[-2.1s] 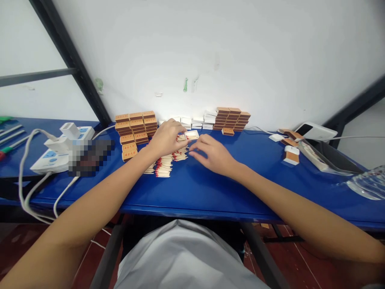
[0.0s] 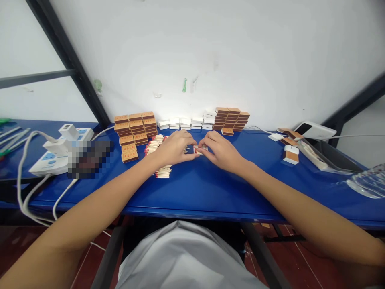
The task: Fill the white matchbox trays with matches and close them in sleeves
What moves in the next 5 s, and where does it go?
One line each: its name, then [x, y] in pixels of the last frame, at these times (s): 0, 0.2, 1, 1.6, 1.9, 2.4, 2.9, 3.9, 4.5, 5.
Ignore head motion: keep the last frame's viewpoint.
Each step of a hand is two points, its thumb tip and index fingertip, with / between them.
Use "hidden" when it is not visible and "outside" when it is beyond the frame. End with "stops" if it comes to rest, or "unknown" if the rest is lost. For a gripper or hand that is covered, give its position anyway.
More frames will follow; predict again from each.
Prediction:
white matchbox tray: [199, 149] [198, 150] [188, 133] [189, 133] [189, 134] [190, 134] [191, 138] [192, 143] [198, 144] [191, 136]
red-tipped matchstick: hidden hidden [179, 165] [179, 165] [179, 165] [180, 167] [182, 168] [192, 152] [198, 142] hidden
left hand: [199, 154]/[196, 149] [199, 155]/[196, 151] [186, 138]/[183, 134] [186, 138]/[183, 134] [186, 138]/[183, 135] [187, 140]/[183, 135] [188, 143]/[185, 139] [190, 147]/[189, 141] [196, 148]/[194, 142] [189, 140]/[186, 136]
right hand: [199, 149]/[199, 149] [198, 149]/[198, 151] [183, 161]/[181, 162] [182, 164]/[181, 162] [183, 163]/[183, 165] [182, 165]/[183, 167] [185, 166]/[186, 167] [195, 151]/[196, 154] [203, 139]/[202, 141] [185, 161]/[182, 162]

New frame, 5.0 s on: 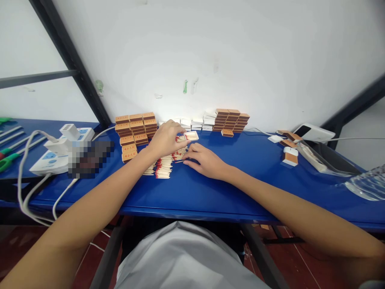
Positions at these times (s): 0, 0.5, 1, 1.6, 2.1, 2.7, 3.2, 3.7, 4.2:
white matchbox tray: [191, 136] [192, 137] [197, 144] [190, 137] [191, 137] [198, 148] [194, 141] [190, 135] [190, 135]
red-tipped matchstick: [179, 162] [180, 165] [197, 142] hidden hidden hidden hidden hidden hidden
red-tipped matchstick: hidden hidden hidden hidden [183, 164] [198, 146] hidden hidden hidden
left hand: [189, 141]/[186, 137] [190, 143]/[187, 138] [195, 150]/[193, 143] [188, 140]/[185, 137] [189, 141]/[186, 138] [198, 153]/[196, 146] [194, 146]/[191, 142] [188, 139]/[185, 136] [189, 140]/[186, 136]
right hand: [185, 162]/[182, 162] [184, 163]/[184, 166] [203, 140]/[201, 142] [186, 162]/[182, 161] [187, 161]/[188, 164] [200, 145]/[201, 146] [198, 145]/[197, 148] [183, 163]/[181, 161] [187, 161]/[188, 162]

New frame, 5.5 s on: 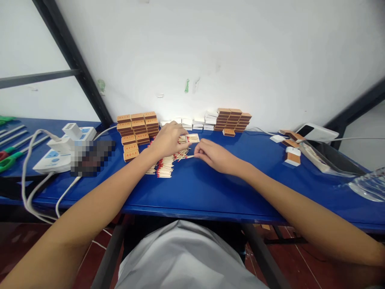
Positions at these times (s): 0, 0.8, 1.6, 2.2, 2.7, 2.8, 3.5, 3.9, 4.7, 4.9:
red-tipped matchstick: hidden hidden [191, 160] [193, 160] [200, 145] [199, 142] hidden hidden hidden hidden
red-tipped matchstick: hidden hidden hidden hidden [183, 162] [183, 162] [183, 162] [185, 164] [185, 164] [197, 146]
right hand: [196, 154]/[197, 156] [188, 159]/[183, 159] [196, 159]/[197, 161] [195, 157]/[193, 159] [207, 144]/[207, 147] [207, 142]/[207, 144] [194, 158]/[196, 160] [191, 161]/[191, 164] [191, 161]/[192, 164] [202, 145]/[202, 147]

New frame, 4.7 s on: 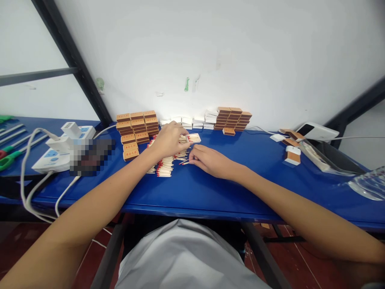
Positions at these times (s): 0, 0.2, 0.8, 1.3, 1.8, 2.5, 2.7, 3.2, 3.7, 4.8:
white matchbox tray: [194, 138] [196, 141] [193, 135] [193, 137] [193, 137] [193, 137] [194, 137] [194, 138] [199, 146] [194, 136]
red-tipped matchstick: [185, 163] [198, 145] hidden hidden hidden hidden hidden hidden hidden hidden
red-tipped matchstick: hidden hidden hidden hidden [193, 164] [198, 163] [198, 163] [197, 163] [200, 147] hidden
left hand: [192, 142]/[188, 138] [193, 146]/[191, 141] [191, 139]/[188, 137] [191, 140]/[187, 138] [191, 141]/[188, 138] [191, 141]/[187, 137] [192, 141]/[187, 138] [192, 141]/[188, 138] [197, 151]/[194, 144] [191, 140]/[187, 138]
right hand: [191, 160]/[192, 163] [202, 144]/[202, 146] [195, 151]/[194, 152] [186, 163]/[184, 164] [195, 161]/[197, 164] [197, 156]/[201, 158] [202, 157]/[204, 160] [199, 162]/[202, 164] [207, 146]/[206, 149] [187, 159]/[188, 160]

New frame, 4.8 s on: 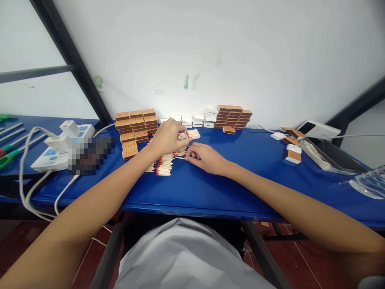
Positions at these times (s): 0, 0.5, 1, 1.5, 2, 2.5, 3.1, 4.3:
white matchbox tray: [193, 135] [195, 143] [199, 143] [192, 133] [193, 134] [193, 137] [201, 147] [200, 155]
red-tipped matchstick: [182, 158] [201, 145] hidden hidden hidden hidden hidden hidden
red-tipped matchstick: hidden hidden hidden hidden [181, 158] [190, 159] [201, 144] hidden
left hand: [191, 138]/[186, 137] [194, 147]/[191, 142] [197, 147]/[195, 142] [190, 137]/[186, 136] [190, 138]/[187, 136] [191, 141]/[188, 137] [199, 152]/[197, 146] [199, 161]/[196, 155]
right hand: [187, 158]/[188, 159] [208, 144]/[208, 146] [208, 139]/[206, 141] [188, 159]/[183, 158] [186, 159]/[183, 157] [194, 155]/[196, 158] [205, 143]/[206, 145] [224, 130]/[232, 135]

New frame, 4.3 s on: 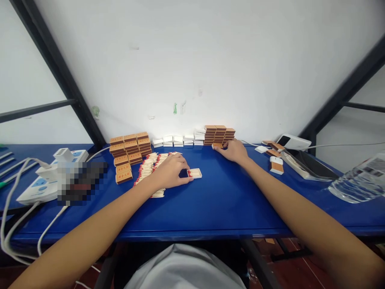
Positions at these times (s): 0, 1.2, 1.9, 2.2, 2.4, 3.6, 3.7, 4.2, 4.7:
white matchbox tray: [194, 173] [188, 161] [189, 160] [190, 160] [191, 160] hidden hidden hidden hidden
orange-brown matchbox sleeve: [217, 146] [201, 160] [200, 159] [199, 159] [199, 158] [182, 150] [180, 148] [125, 139] [121, 160]
left hand: [194, 179]/[190, 174] [187, 167]/[183, 162] [187, 166]/[185, 160] [188, 166]/[186, 159] [188, 165]/[187, 158] [180, 156]/[177, 149] [177, 153]/[174, 147] [133, 138]/[125, 137] [120, 164]/[114, 163]
right hand: [215, 147]/[223, 151] [202, 167]/[202, 159] [200, 164]/[199, 157] [200, 164]/[199, 157] [199, 164]/[198, 156] [196, 158]/[194, 146] [197, 158]/[195, 147] [196, 160]/[194, 156] [196, 162]/[193, 159]

